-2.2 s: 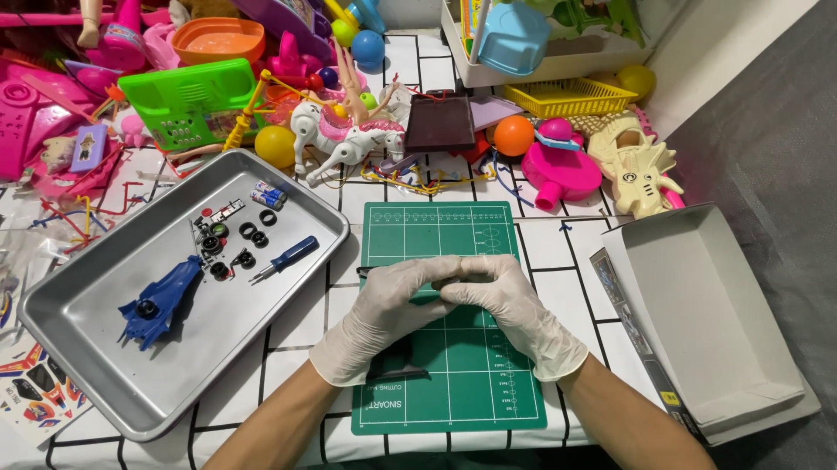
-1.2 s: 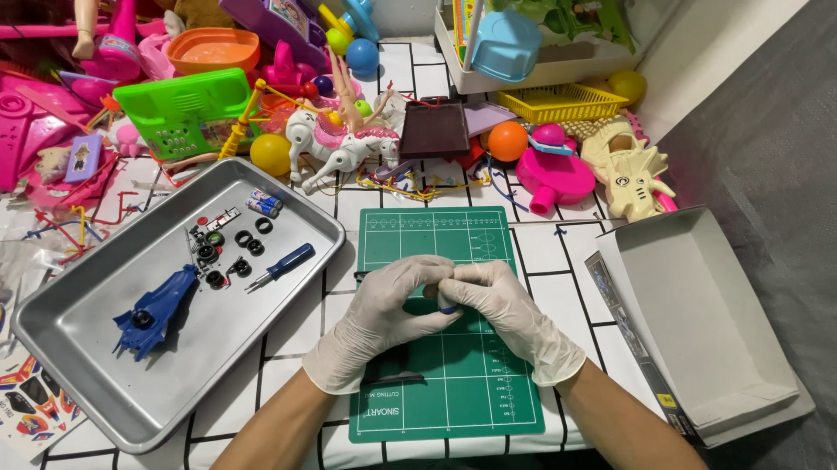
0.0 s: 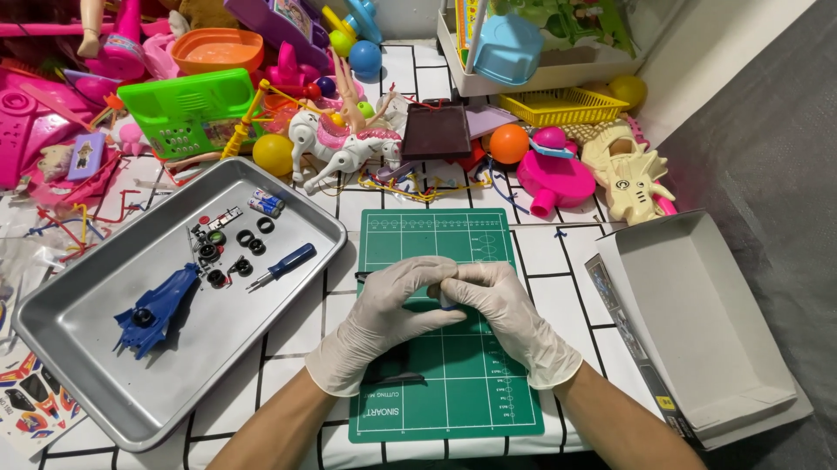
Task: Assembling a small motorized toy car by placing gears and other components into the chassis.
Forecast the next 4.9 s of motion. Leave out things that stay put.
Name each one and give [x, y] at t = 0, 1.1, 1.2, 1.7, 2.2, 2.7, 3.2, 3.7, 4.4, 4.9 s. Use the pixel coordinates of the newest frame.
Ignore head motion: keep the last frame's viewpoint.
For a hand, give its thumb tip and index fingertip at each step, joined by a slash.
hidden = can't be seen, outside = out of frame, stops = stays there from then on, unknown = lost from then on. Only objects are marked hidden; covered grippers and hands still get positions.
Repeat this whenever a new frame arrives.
small silver motor with blue end cap: [447, 299] [447, 299] [448, 299] [448, 292] [448, 299] [450, 289] [449, 280] [435, 255] [401, 256] [394, 258]
left hand: [470, 307]/[458, 269] [464, 299]/[461, 273] [462, 297]/[462, 272] [468, 300]/[459, 263] [466, 299]/[462, 281] [468, 299]/[458, 262] [465, 294]/[454, 253] [434, 266]/[435, 237] [393, 258]/[394, 239] [388, 242]/[393, 218]
right hand: [434, 281]/[429, 286] [429, 274]/[430, 289] [430, 274]/[430, 287] [436, 268]/[434, 279] [435, 275]/[433, 286] [440, 268]/[435, 278] [453, 255]/[441, 273] [454, 264]/[455, 236] [451, 269]/[442, 257] [454, 266]/[447, 252]

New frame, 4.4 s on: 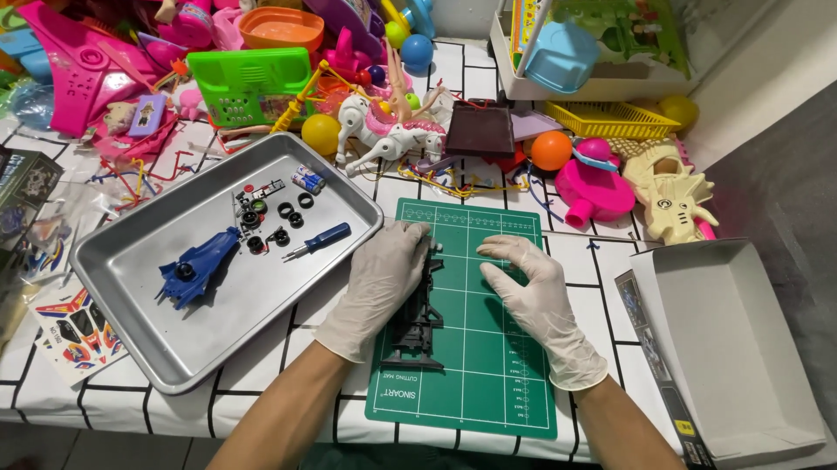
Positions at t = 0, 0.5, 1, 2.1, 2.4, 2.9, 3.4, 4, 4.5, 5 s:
black plastic wheel hub: [296, 219] [296, 219] [296, 219] [296, 219] [296, 219] [296, 219] [296, 219] [296, 219] [334, 220] [378, 222]
left hand: [425, 248]/[428, 230] [425, 230]/[434, 207] [243, 225]/[258, 208] [216, 214]/[225, 199] [242, 214]/[248, 192] [220, 203]/[232, 194] [230, 201]/[235, 196] [242, 187]/[249, 179] [297, 221]/[291, 207] [373, 230]/[379, 212]

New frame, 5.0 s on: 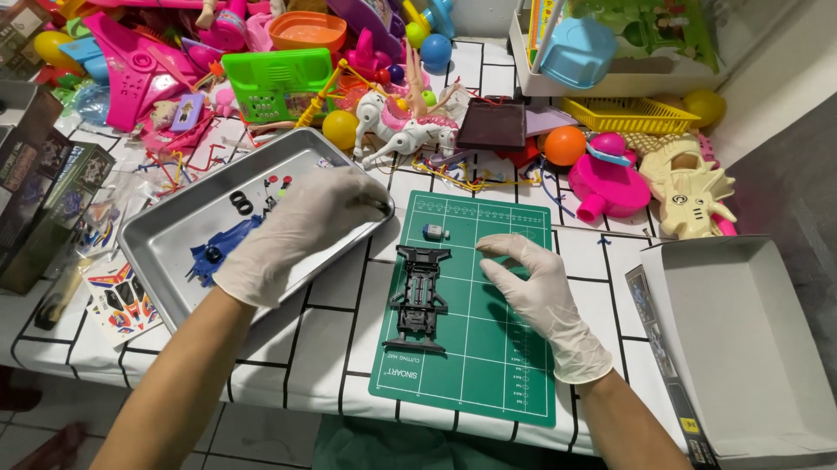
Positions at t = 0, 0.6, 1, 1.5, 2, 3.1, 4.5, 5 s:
black plastic wheel hub: [386, 208] [510, 239] [506, 241] [490, 223] [483, 230] [484, 235] [486, 243] [490, 244]
left hand: [380, 215]/[387, 198] [504, 240]/[512, 224] [510, 263]/[515, 253] [502, 246]/[503, 232] [499, 249]/[488, 246] [485, 236]/[492, 215] [487, 246]/[489, 224] [490, 247]/[493, 224]
right hand: [484, 261]/[476, 246] [504, 246]/[511, 223] [511, 243]/[518, 226] [480, 263]/[489, 248] [501, 252]/[494, 242] [501, 254]/[489, 250] stops

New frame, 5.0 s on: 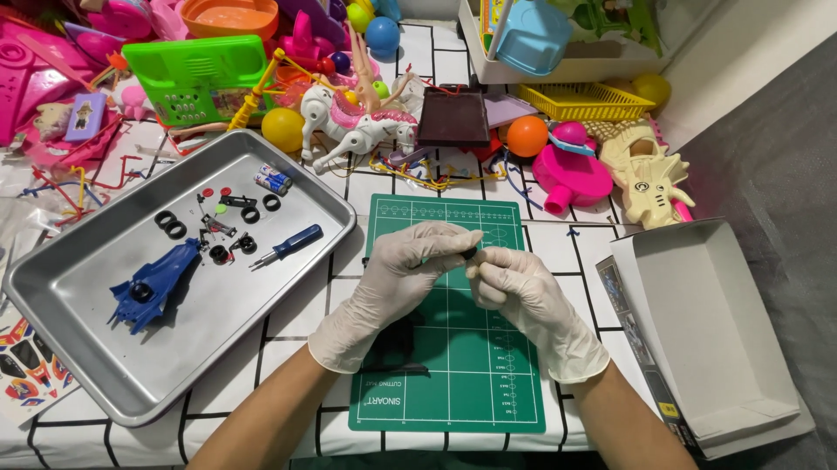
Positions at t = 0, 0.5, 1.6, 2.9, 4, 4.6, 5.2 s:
right hand: [480, 265]/[466, 262] [472, 271]/[467, 290] [466, 266]/[457, 284] [470, 260]/[453, 269] [471, 267]/[462, 283] [472, 261]/[458, 276] [466, 264]/[458, 287]

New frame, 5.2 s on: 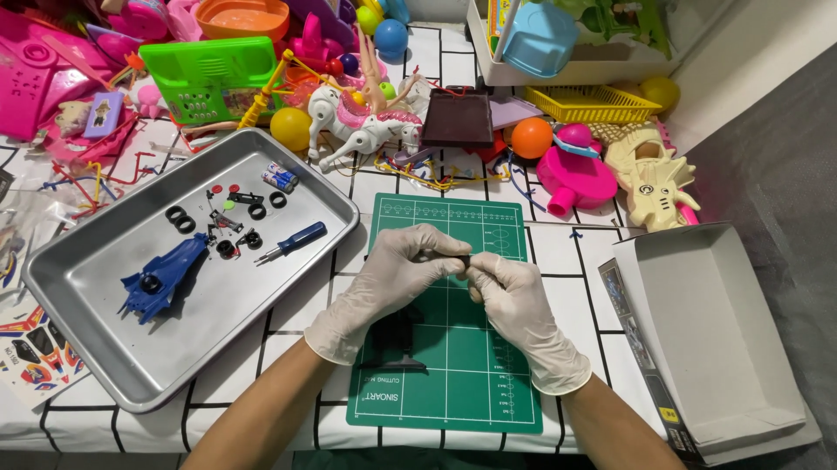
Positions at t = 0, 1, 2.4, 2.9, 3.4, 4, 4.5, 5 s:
black plastic wheel hub: [466, 260] [463, 255] [454, 252] [458, 260] [463, 256] [481, 244] [492, 238] [480, 258]
black rubber tire: [279, 200] [279, 200] [279, 200] [279, 200] hidden hidden [471, 222] [472, 250]
left hand: [469, 268]/[472, 245] [465, 261]/[473, 240] [457, 257]/[465, 239] [457, 261]/[465, 248] [290, 201]/[293, 183] [295, 189]/[297, 176] [478, 238]/[468, 217] [472, 262]/[475, 241]
right hand: [467, 264]/[458, 287] [468, 259]/[458, 282] [464, 264]/[455, 282] [461, 263]/[453, 288] [466, 270]/[456, 266] [477, 251]/[472, 254] [488, 242]/[483, 243] [481, 262]/[476, 264]

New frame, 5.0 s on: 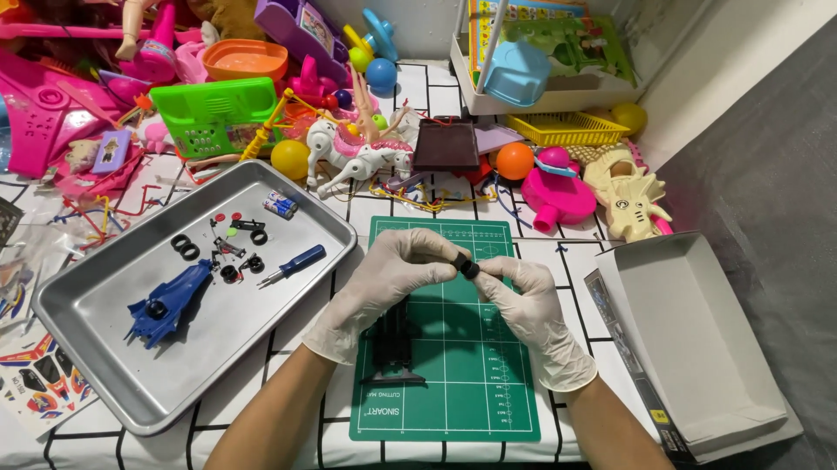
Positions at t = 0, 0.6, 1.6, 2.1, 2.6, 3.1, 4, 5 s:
black plastic wheel hub: [469, 270] [470, 274] [464, 277] [463, 274] [459, 288] [459, 289] [468, 271] [459, 270]
black rubber tire: [460, 261] [466, 267] [463, 274] [462, 273] [458, 286] [458, 288] [466, 271] [457, 270]
left hand: [462, 273]/[464, 254] [467, 283]/[471, 248] [466, 282]/[465, 261] [464, 277]/[469, 258] [461, 290]/[463, 272] [458, 285]/[461, 268] [471, 276]/[477, 251] [462, 275]/[461, 254]
right hand: [470, 275]/[465, 276] [472, 276]/[469, 282] [468, 277]/[464, 285] [472, 277]/[465, 278] [467, 287]/[463, 291] [466, 292]/[459, 296] [473, 274]/[465, 279] [463, 274]/[462, 282]

